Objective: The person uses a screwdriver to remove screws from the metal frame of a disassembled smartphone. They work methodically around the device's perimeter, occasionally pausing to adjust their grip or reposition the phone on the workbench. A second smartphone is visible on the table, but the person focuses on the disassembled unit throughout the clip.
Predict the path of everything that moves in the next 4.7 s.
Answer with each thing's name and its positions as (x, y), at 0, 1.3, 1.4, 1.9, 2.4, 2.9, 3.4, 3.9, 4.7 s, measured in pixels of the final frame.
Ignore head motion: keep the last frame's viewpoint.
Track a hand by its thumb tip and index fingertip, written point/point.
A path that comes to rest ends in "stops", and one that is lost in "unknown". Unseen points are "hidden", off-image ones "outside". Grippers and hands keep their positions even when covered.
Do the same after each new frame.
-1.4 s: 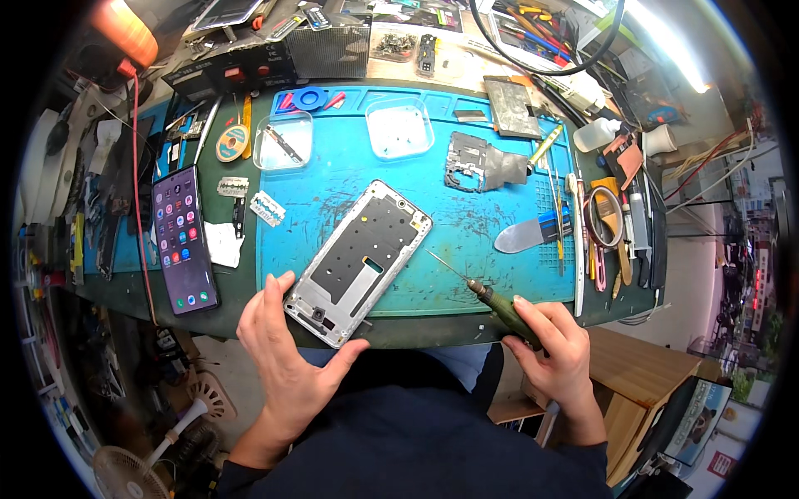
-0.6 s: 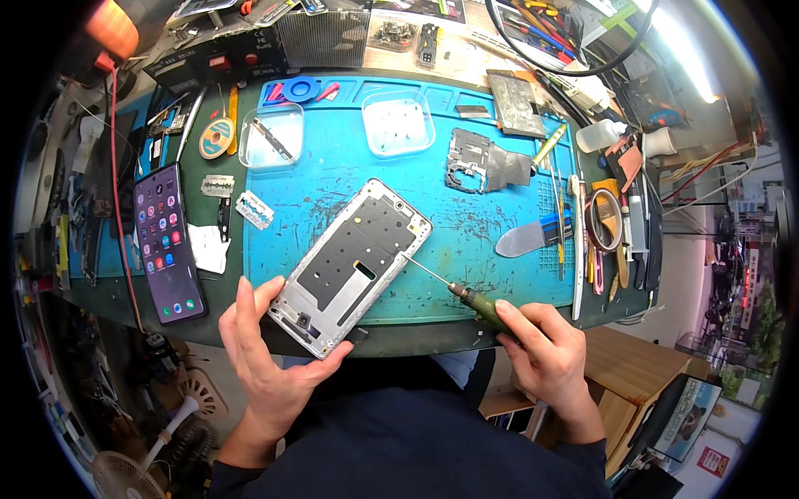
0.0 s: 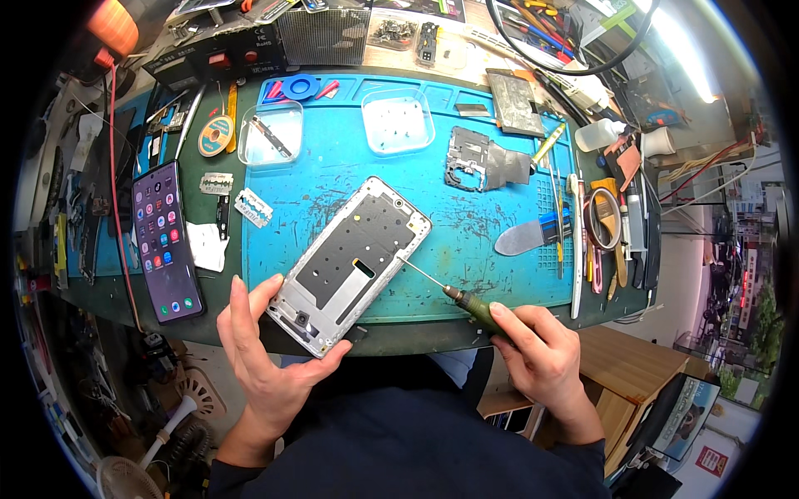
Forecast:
green electric screwdriver: (484, 313) (481, 316) (481, 316) (480, 318) (477, 322) (476, 323) (473, 327) (470, 331) (461, 344)
right hand: (498, 339)/(491, 307) (494, 343)/(486, 311) (493, 343)/(485, 312) (492, 345)/(484, 314) (490, 347)/(481, 317) (489, 348)/(479, 318) unknown

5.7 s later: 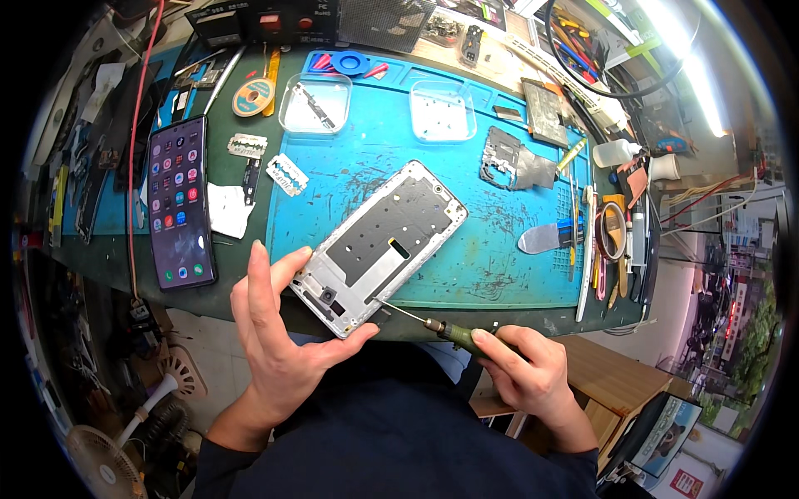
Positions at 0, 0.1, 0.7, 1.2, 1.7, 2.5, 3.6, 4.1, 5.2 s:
green electric screwdriver: (469, 339) (468, 341) (465, 343) (466, 343) (461, 346) (470, 346) (441, 404) (436, 472) (462, 405)
left hand: (365, 325)/(258, 237) (365, 325)/(258, 237) (367, 323)/(258, 237) (370, 324)/(258, 237) (365, 327)/(257, 238) (373, 336)/(273, 241) (430, 408)/(426, 385) (422, 486)/(426, 476) (453, 373)/(474, 373)
right hand: (490, 358)/(472, 334) (489, 360)/(471, 336) (485, 362)/(468, 338) (485, 361)/(467, 339) (485, 365)/(463, 343) (477, 368)/(470, 337) (415, 415)/(423, 387) (431, 481)/(403, 474) (440, 411)/(439, 387)

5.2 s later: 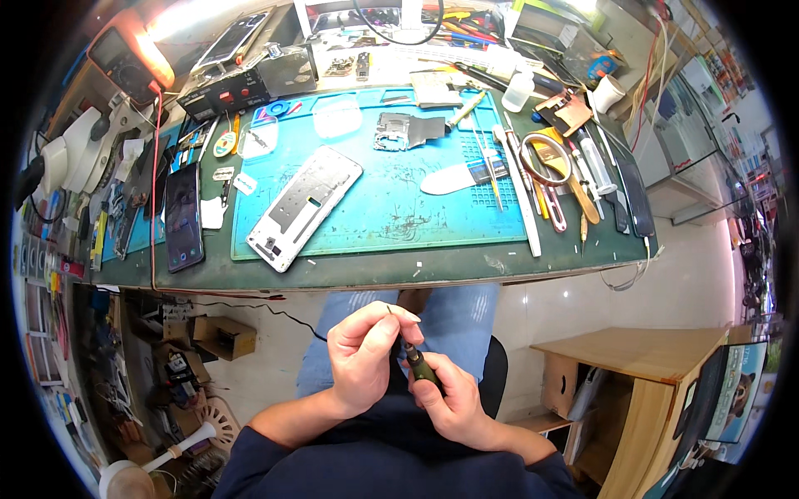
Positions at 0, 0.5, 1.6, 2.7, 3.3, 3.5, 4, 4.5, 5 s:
green electric screwdriver: (422, 371) (425, 368) (423, 365) (448, 336) (438, 316) (426, 306) (419, 292) (414, 297) (409, 301)
left hand: (387, 321)/(411, 320) (382, 310)/(407, 307) (342, 327)/(340, 330) (271, 340)/(272, 352) (279, 345)/(278, 355) (279, 352)/(276, 354) (311, 284)/(231, 223) (307, 287)/(236, 224) (304, 285)/(232, 223)
right hand: (407, 385)/(407, 361) (407, 382)/(418, 356) (411, 370)/(417, 349) (429, 344)/(436, 319) (432, 347)/(431, 301) (427, 332)/(417, 283) (441, 319)/(411, 273) (442, 316)/(406, 279) (439, 320)/(401, 284)

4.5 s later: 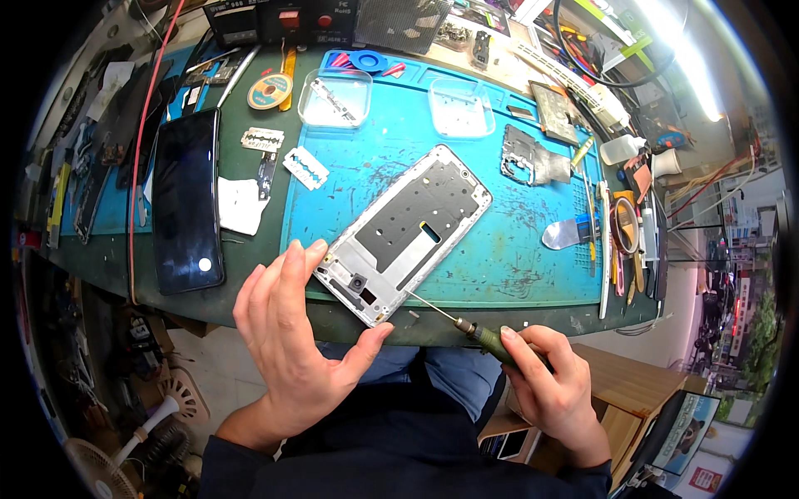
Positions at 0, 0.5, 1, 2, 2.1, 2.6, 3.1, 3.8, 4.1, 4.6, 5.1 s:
green electric screwdriver: (497, 346) (491, 349) (488, 352) (491, 349) (488, 351) (485, 351) (486, 351) (487, 350) (495, 338) (522, 312) (517, 311)
right hand: (515, 364)/(502, 333) (511, 367)/(495, 337) (509, 370)/(492, 341) (508, 366)/(492, 337) (505, 367)/(490, 340) (503, 369)/(485, 342) (501, 368)/(488, 340) (503, 367)/(490, 339) (510, 362)/(503, 329) (526, 345)/(533, 300) (524, 347)/(526, 301)

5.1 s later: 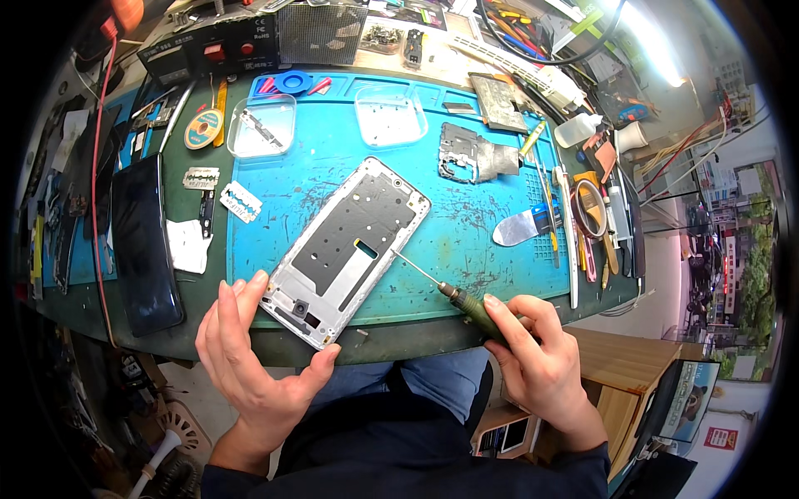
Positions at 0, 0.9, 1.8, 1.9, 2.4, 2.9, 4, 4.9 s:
green electric screwdriver: (479, 313) (481, 309) (481, 306) (481, 305) (481, 303) (475, 318) (467, 320) (458, 441)

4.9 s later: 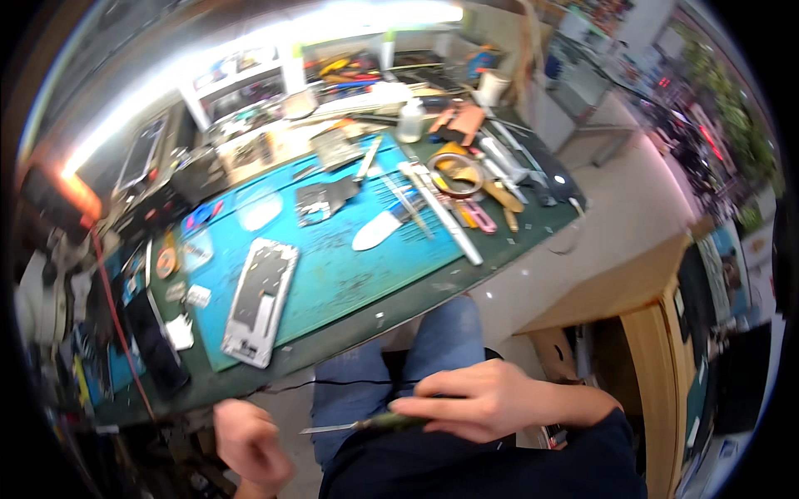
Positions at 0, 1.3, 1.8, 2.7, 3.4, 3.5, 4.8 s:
silver phone frame: (260, 302) (273, 317) (280, 322) (280, 323) (281, 324) (281, 324) (272, 319)
green electric screwdriver: (399, 420) (417, 287) (411, 298) (405, 300) (405, 300) (405, 300) (412, 391)
left hand: (254, 420)/(252, 423) (284, 357)/(244, 288) (291, 369)/(246, 303) (294, 368)/(247, 304) unknown
right hand: (432, 421)/(401, 400) (446, 310)/(414, 275) (443, 315)/(408, 284) (439, 313)/(403, 286) (437, 317)/(403, 286) (438, 318)/(403, 286) (411, 418)/(392, 376)

